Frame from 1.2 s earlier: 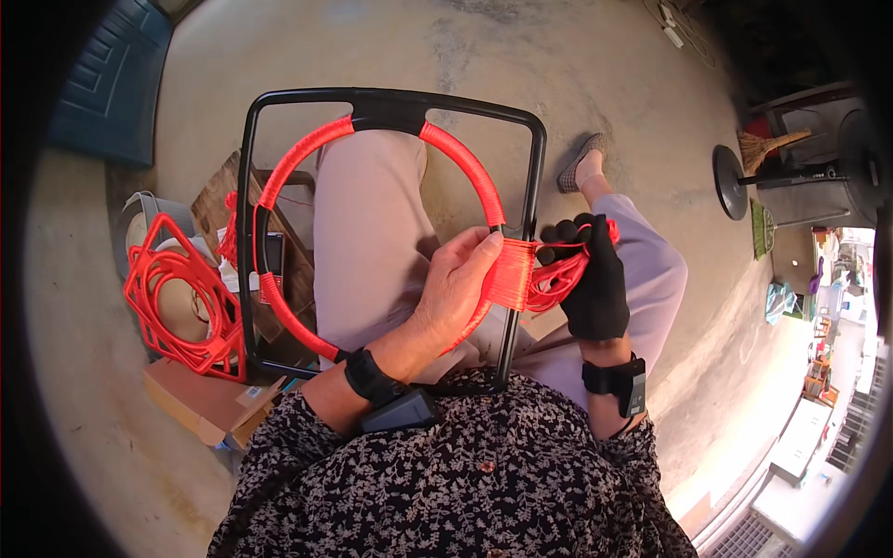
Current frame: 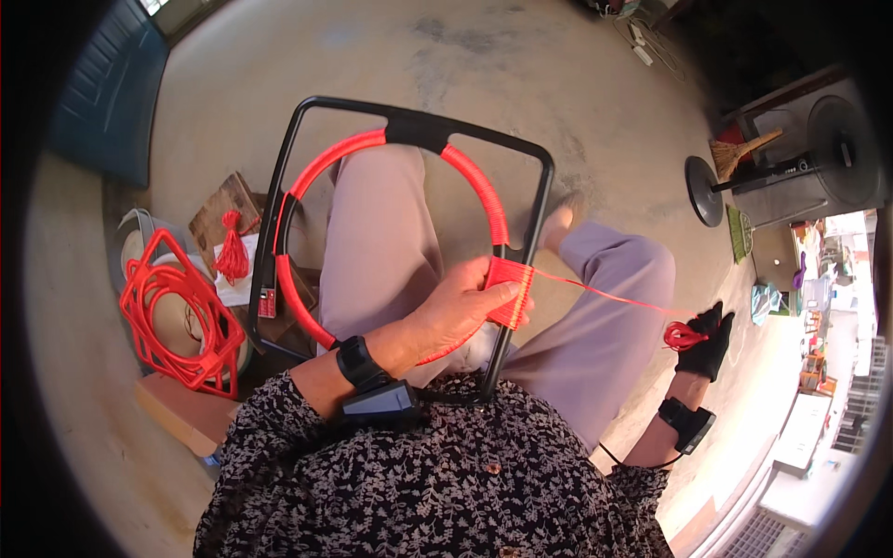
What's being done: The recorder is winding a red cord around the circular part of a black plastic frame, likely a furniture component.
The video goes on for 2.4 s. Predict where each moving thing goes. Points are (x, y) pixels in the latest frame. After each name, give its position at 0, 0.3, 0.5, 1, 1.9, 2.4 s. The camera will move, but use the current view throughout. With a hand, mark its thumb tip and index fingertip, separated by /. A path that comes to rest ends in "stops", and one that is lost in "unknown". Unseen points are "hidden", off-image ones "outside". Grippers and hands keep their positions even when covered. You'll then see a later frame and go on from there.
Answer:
black plastic frame with red-wrapped ring: (393, 248) (381, 244) (387, 227) (416, 195) (437, 199) (473, 211)
bundle of red cord: (687, 335) (677, 308) (669, 332) (645, 410) (585, 483) (615, 296)
left hand: (517, 286)/(525, 281) (490, 284)/(498, 278) (487, 275)/(493, 275) (488, 286)/(494, 290) (499, 297)/(500, 292) (513, 202)/(538, 238)
right hand: (728, 312)/(715, 301) (669, 284)/(664, 284) (658, 310)/(658, 307) (631, 381)/(642, 377) (636, 477)/(628, 456) (554, 297)/(576, 267)

